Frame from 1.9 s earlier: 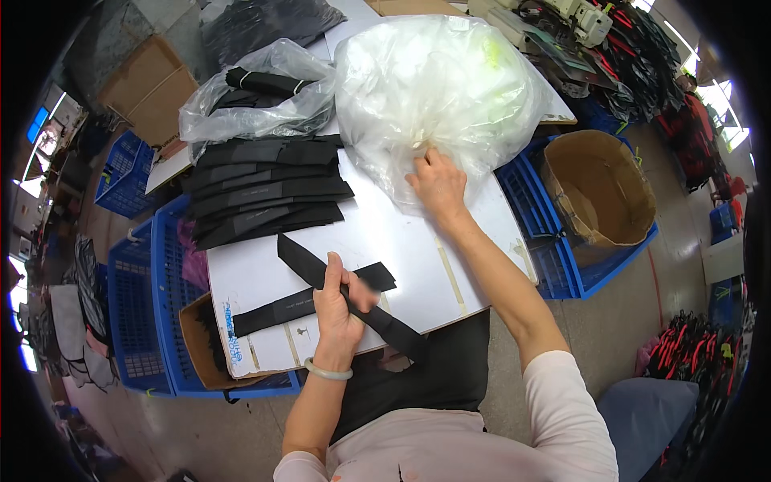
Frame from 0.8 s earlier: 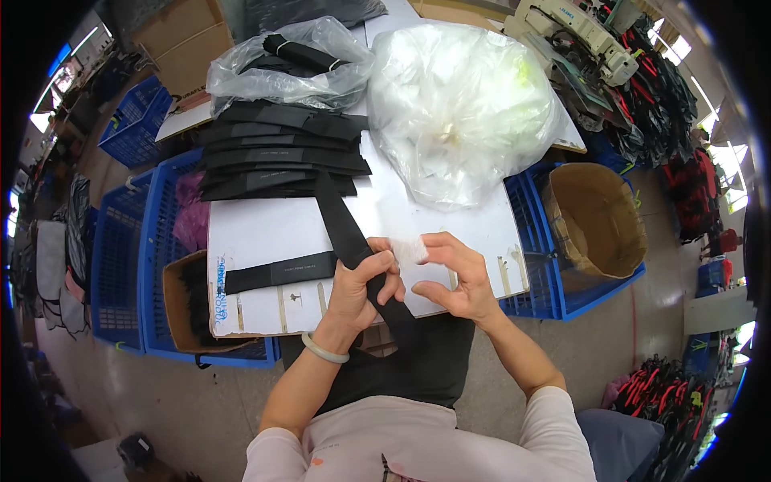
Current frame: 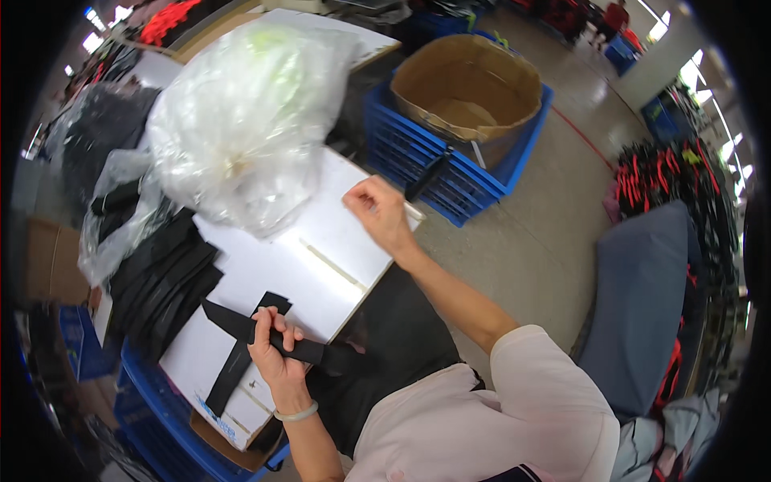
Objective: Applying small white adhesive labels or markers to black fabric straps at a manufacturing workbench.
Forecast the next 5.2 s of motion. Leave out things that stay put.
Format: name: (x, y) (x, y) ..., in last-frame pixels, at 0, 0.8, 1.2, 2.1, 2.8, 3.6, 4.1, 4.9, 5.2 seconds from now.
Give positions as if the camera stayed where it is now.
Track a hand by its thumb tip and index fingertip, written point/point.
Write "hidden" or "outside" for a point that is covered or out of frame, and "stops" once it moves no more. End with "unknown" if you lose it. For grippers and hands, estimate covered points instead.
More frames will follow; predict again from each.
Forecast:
black fabric strap: (275, 339) (311, 286) (313, 241) (446, 142) (414, 112) (426, 117) (448, 101) (234, 358) (239, 378)
small white label: hidden hidden hidden hidden hidden hidden (463, 181) (257, 342) (251, 363)
empty brown cardboard box: (466, 94) (466, 94) (466, 94) (459, 120) (449, 120) (469, 133) (468, 95) stops
left hand: (260, 310)/(269, 314) (308, 254)/(315, 263) (318, 200)/(327, 210) (456, 156)/(450, 143) (427, 128)/(423, 127) (435, 138)/(435, 133) (465, 101)/(458, 107) (258, 346)/(251, 325) (223, 358)/(244, 355)
right hand: (347, 204)/(353, 204) (338, 222)/(347, 221) (451, 175)/(455, 172) (472, 202)/(470, 202) (451, 179)/(466, 176) (431, 247)/(431, 248) (469, 185)/(470, 184) (277, 355)/(273, 341) (262, 377)/(270, 365)

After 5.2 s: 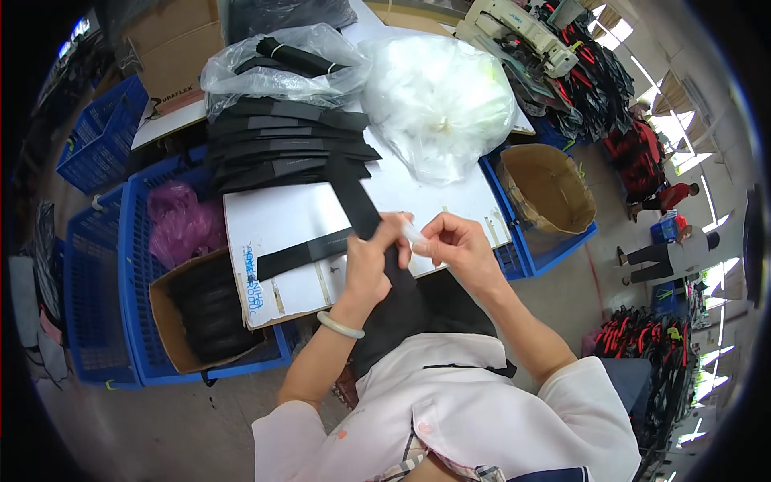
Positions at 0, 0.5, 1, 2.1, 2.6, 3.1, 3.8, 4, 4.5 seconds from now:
black fabric strap: (381, 241) (351, 223) (376, 189) (393, 248) (378, 236) (401, 265) (377, 245) (383, 243) (429, 258)
small white label: (412, 234) (378, 228) (413, 195) (415, 259) hidden hidden hidden hidden hidden
left hand: (394, 215)/(404, 227) (322, 181)/(339, 195) (343, 142)/(363, 161) (356, 208)/(380, 225) (349, 201)/(372, 215) (465, 257)/(431, 253) (370, 224)/(400, 229) (378, 223)/(401, 217) (443, 298)/(448, 265)
right hand: (418, 247)/(425, 244) (383, 246)/(390, 232) (419, 204)/(421, 194) (417, 268)/(423, 260) (408, 270)/(406, 252) (421, 289)/(421, 282) (419, 285)/(414, 273) (419, 265)/(416, 255) (452, 260)/(451, 251)

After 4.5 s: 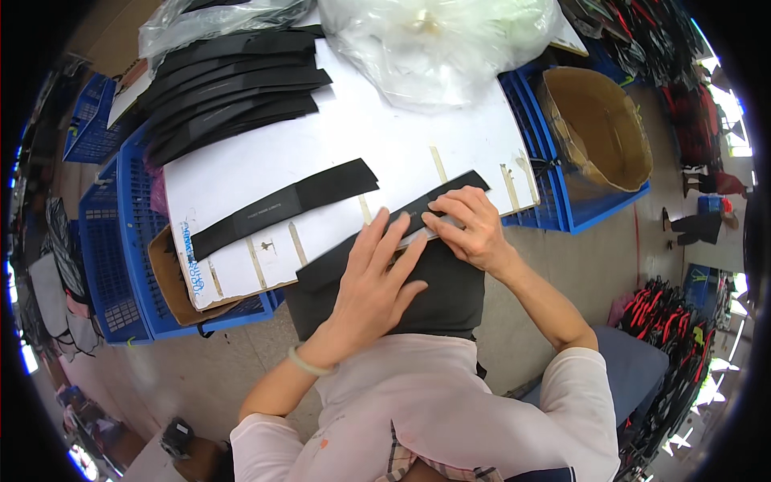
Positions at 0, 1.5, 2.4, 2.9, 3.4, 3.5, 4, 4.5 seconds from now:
black fabric strap: (398, 227) (399, 222) (401, 223) (399, 224) (391, 225) (391, 225) (399, 226) (414, 214)
left hand: (413, 285)/(419, 244) (429, 242)/(440, 210) (425, 243)/(436, 212) (424, 242)/(439, 209) (425, 243)/(439, 209) (434, 244)/(439, 210) (424, 245)/(439, 212) (413, 241)/(440, 206)
right hand: (438, 227)/(434, 216) (468, 226)/(465, 211) (467, 225)/(463, 210) (467, 225)/(464, 209) (458, 215)/(457, 203) (421, 223)/(419, 212) (470, 201)/(477, 185) (476, 191)/(495, 184)

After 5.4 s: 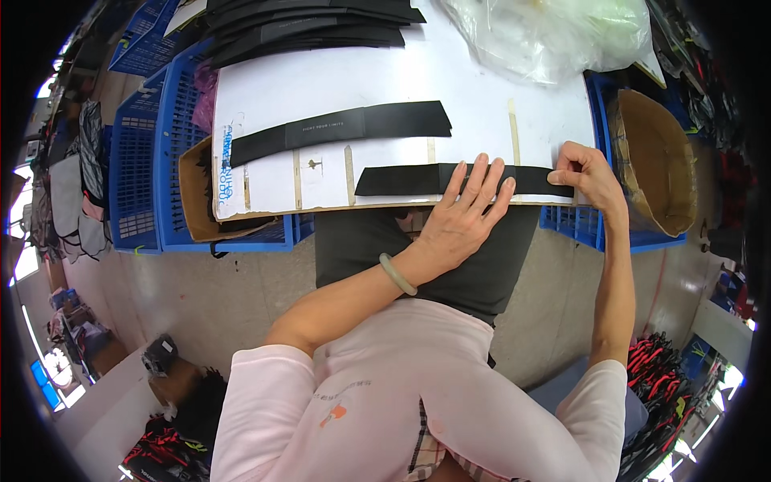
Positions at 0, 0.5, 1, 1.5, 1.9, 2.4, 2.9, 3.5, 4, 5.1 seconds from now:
black fabric strap: (464, 180) (463, 180) (309, 132) (328, 139) (320, 125) stops
black fabric strap: hidden hidden (293, 44) (296, 44) (340, 85) (416, 114) (424, 85) (350, 105) (352, 143) (389, 132)
left hand: (488, 212)/(508, 184) (499, 210)/(509, 176) (342, 146)/(352, 117) (355, 155)/(358, 128) (321, 72)/(339, 48) (397, 61)/(415, 70) (415, 56)/(436, 63) (321, 68)/(359, 101) (326, 98)/(355, 135) (448, 143)/(443, 130)
right hand: (555, 181)/(571, 176) (402, 215)/(391, 182) (512, 106)/(507, 94) (346, 18)/(347, 10) (426, 107)/(428, 114) (442, 142)/(446, 145) (440, 138)/(461, 115) (394, 147)/(404, 127) (500, 32)/(511, 40) (458, 157)/(464, 137)

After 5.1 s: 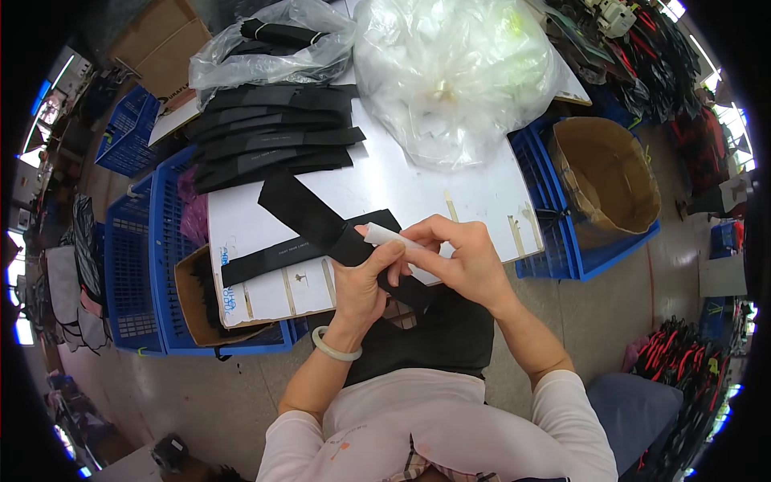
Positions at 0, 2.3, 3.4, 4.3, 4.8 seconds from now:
black fabric strap: (352, 247) (340, 257) (331, 248) (362, 262) (430, 263)
small white label: (388, 237) (389, 276) hidden hidden hidden
left hand: (397, 246)/(392, 236) (293, 212)/(332, 234) (286, 214)/(327, 230) (375, 262)/(414, 233) (428, 306)/(439, 262)
right hand: (406, 255)/(409, 237) (397, 287)/(411, 283) (378, 296)/(374, 271) (427, 274)/(428, 261) (470, 271)/(469, 253)

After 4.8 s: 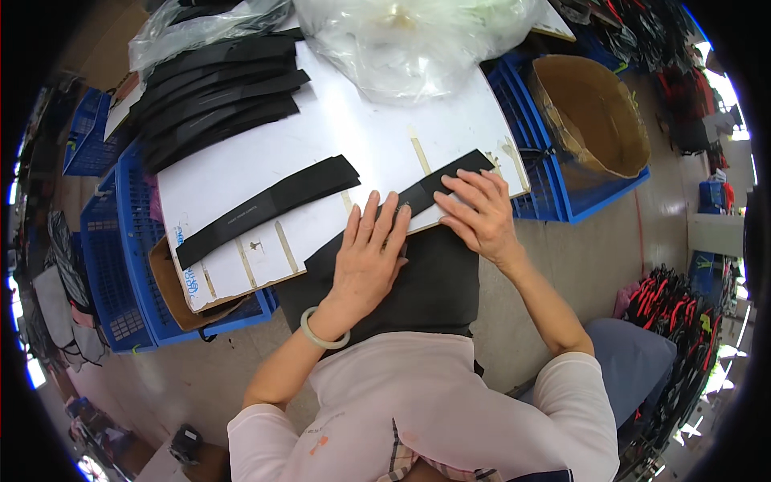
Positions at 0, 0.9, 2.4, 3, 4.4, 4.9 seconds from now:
black fabric strap: (398, 211) (406, 208) (396, 212) (390, 219) (393, 230) (251, 206)
left hand: (401, 259)/(407, 210) (412, 246)/(425, 205) (421, 245)/(438, 202) (438, 240)/(443, 202) (431, 244)/(435, 213) (285, 213)/(273, 187)
right hand: (445, 217)/(442, 197) (458, 218)/(454, 207) (460, 217)/(459, 202) (328, 234)/(334, 226) (333, 219)/(333, 205) (346, 115)/(342, 105)

